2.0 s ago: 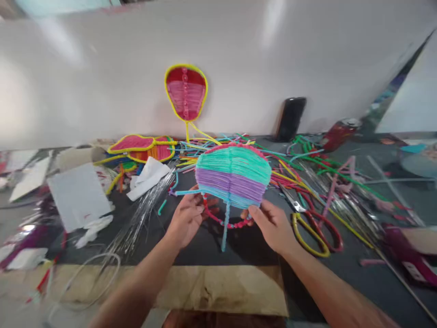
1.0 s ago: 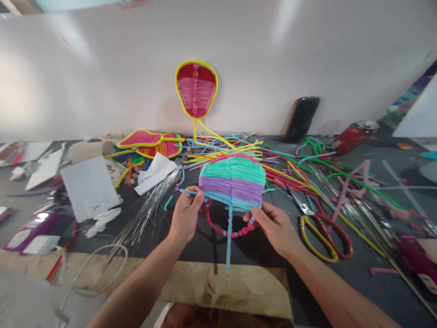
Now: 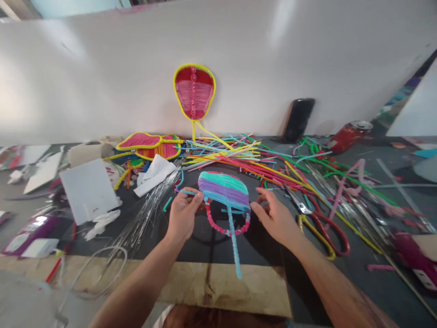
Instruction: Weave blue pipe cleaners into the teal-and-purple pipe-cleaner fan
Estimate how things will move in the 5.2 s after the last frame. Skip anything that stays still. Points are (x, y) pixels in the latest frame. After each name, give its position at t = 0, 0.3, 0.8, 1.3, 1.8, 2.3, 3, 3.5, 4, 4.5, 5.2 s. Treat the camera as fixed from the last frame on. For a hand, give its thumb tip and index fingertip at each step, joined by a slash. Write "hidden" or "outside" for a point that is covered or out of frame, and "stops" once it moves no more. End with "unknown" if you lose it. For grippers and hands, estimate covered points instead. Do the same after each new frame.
teal-and-purple pipe-cleaner fan: (226, 198) (244, 210) (244, 210) (244, 207) (241, 207) (236, 241) (237, 268) (246, 280) (237, 221) (246, 214) (246, 217)
left hand: (204, 192)/(198, 196) (224, 207)/(218, 210) (225, 206)/(218, 208) (222, 204)/(217, 205) (220, 202)/(215, 204) (222, 209)/(218, 211) (236, 219)/(230, 220) (244, 228)/(237, 227) (203, 191)/(208, 192) (240, 202)/(253, 202) (242, 206)/(251, 202)
right hand: (252, 203)/(253, 192) (240, 221)/(240, 220) (237, 224)/(239, 221) (236, 223)/(239, 221) (236, 223)/(238, 220) (256, 211)/(251, 198) (240, 229)/(234, 226) (239, 238)/(245, 243) (265, 198)/(266, 207) (268, 195)/(264, 202) (267, 194)/(264, 201)

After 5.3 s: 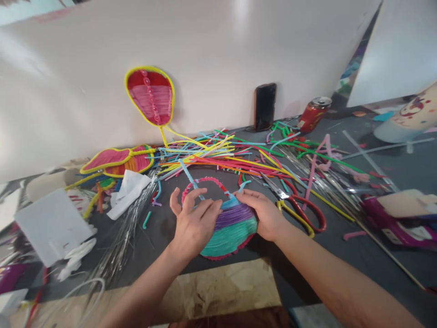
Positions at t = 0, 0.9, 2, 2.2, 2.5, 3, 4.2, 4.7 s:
teal-and-purple pipe-cleaner fan: (222, 220) (230, 207) (212, 195) (213, 198) (213, 197) (215, 200) (204, 195) (207, 199)
left hand: (217, 209)/(225, 203) (219, 203)/(227, 195) (212, 218)/(220, 224) (211, 215)/(213, 223) (213, 215)/(216, 223) (221, 224)/(225, 228) (217, 231)/(220, 218) (212, 226)/(220, 219)
right hand: (237, 195)/(237, 198) (246, 199)/(242, 201) (222, 223)/(218, 225) (223, 220)/(219, 223) (223, 221)/(219, 224) (222, 218)/(223, 223) (224, 217)/(225, 223) (228, 211)/(232, 213)

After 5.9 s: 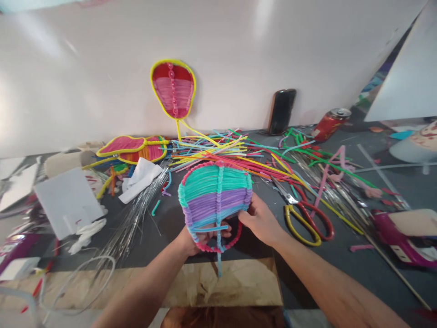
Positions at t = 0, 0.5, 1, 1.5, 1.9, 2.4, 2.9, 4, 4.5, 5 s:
teal-and-purple pipe-cleaner fan: (217, 202) (225, 186) (220, 182) (217, 185) (224, 192) (223, 192) (234, 188) (226, 184) (222, 186) (220, 185)
left hand: (220, 222)/(224, 221) (209, 204)/(209, 199) (206, 204)/(203, 203) (203, 201)/(206, 198) (215, 204)/(214, 203) (213, 204)/(213, 200) (211, 201)/(216, 206) (218, 210)/(218, 201) (218, 209)/(216, 200) (215, 207)/(213, 201)
right hand: (238, 212)/(236, 201) (240, 206)/(240, 194) (238, 206)/(238, 207) (240, 202)/(243, 207) (239, 201)/(241, 209) (237, 204)/(238, 209) (250, 192)/(250, 196) (238, 210)/(228, 206) (232, 215)/(224, 212) (246, 191)/(248, 189)

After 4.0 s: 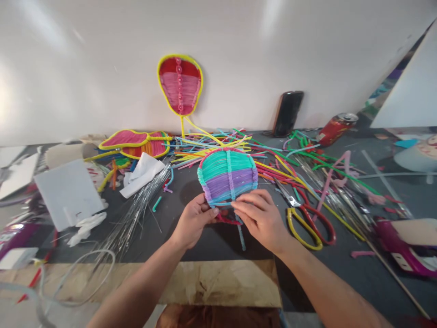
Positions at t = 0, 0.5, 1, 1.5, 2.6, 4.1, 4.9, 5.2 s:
teal-and-purple pipe-cleaner fan: (229, 183) (226, 185) (223, 184) (228, 176) (224, 180) (226, 191) (220, 208) (235, 244)
left hand: (221, 209)/(221, 200) (220, 208)/(219, 199) (218, 205)/(216, 200) (215, 207)/(215, 202) (205, 195)/(212, 195) (214, 201)/(213, 197) (217, 222)/(228, 210) (230, 224)/(240, 226)
right hand: (241, 210)/(232, 205) (234, 215)/(227, 211) (249, 192)/(251, 189) (247, 197)/(241, 197) (243, 200)/(238, 200) (240, 204)/(239, 205) (245, 203)/(237, 192) (247, 205)/(241, 201)

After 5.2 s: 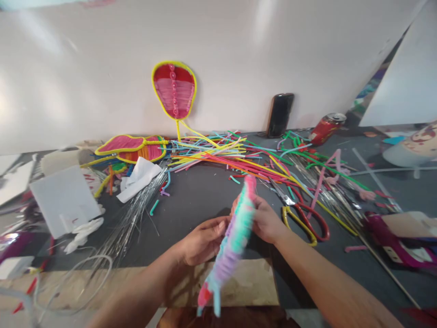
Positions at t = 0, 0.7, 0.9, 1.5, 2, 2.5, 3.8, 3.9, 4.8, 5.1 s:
teal-and-purple pipe-cleaner fan: (231, 244) (233, 193) (233, 193) (230, 195) (228, 185) (219, 194) (216, 192) (217, 192) (213, 189) (212, 189)
left hand: (226, 224)/(236, 226) (214, 209)/(210, 198) (211, 203)/(209, 198) (206, 204)/(204, 207) (206, 202)/(205, 200) (211, 203)/(208, 197) (209, 202)/(206, 199) (209, 203)/(206, 200) (205, 199)/(201, 197) (205, 199)/(201, 197)
right hand: (241, 205)/(236, 201) (258, 183)/(258, 179) (258, 183)/(257, 179) (258, 183)/(250, 179) (241, 200)/(242, 197) (232, 207)/(232, 203) (237, 202)/(234, 202) (237, 201)/(234, 202) (244, 198)/(242, 203) (240, 201)/(240, 203)

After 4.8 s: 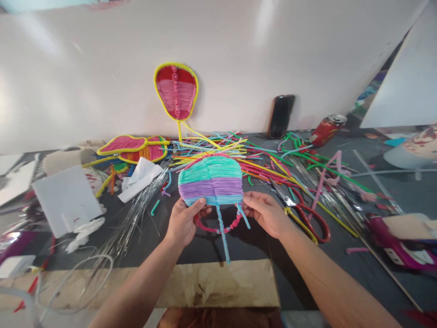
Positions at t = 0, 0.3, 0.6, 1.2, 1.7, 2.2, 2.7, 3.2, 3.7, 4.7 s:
teal-and-purple pipe-cleaner fan: (213, 190) (213, 190) (213, 190) (224, 198) (224, 200) (219, 206) (215, 213) (217, 213) stops
left hand: (205, 199)/(201, 197) (206, 199)/(202, 197) (206, 199)/(202, 197) (214, 206)/(212, 198) (200, 193)/(205, 192) (203, 202)/(203, 200) (226, 224)/(224, 200) (230, 229)/(228, 202) (210, 210)/(210, 188) (180, 201)/(183, 196)
right hand: (244, 198)/(242, 203) (240, 201)/(241, 204) (244, 197)/(242, 204) (249, 190)/(246, 195) (249, 190)/(251, 198) (250, 188)/(250, 198) (233, 210)/(225, 196) (231, 212)/(224, 200) (260, 188)/(249, 181) unknown

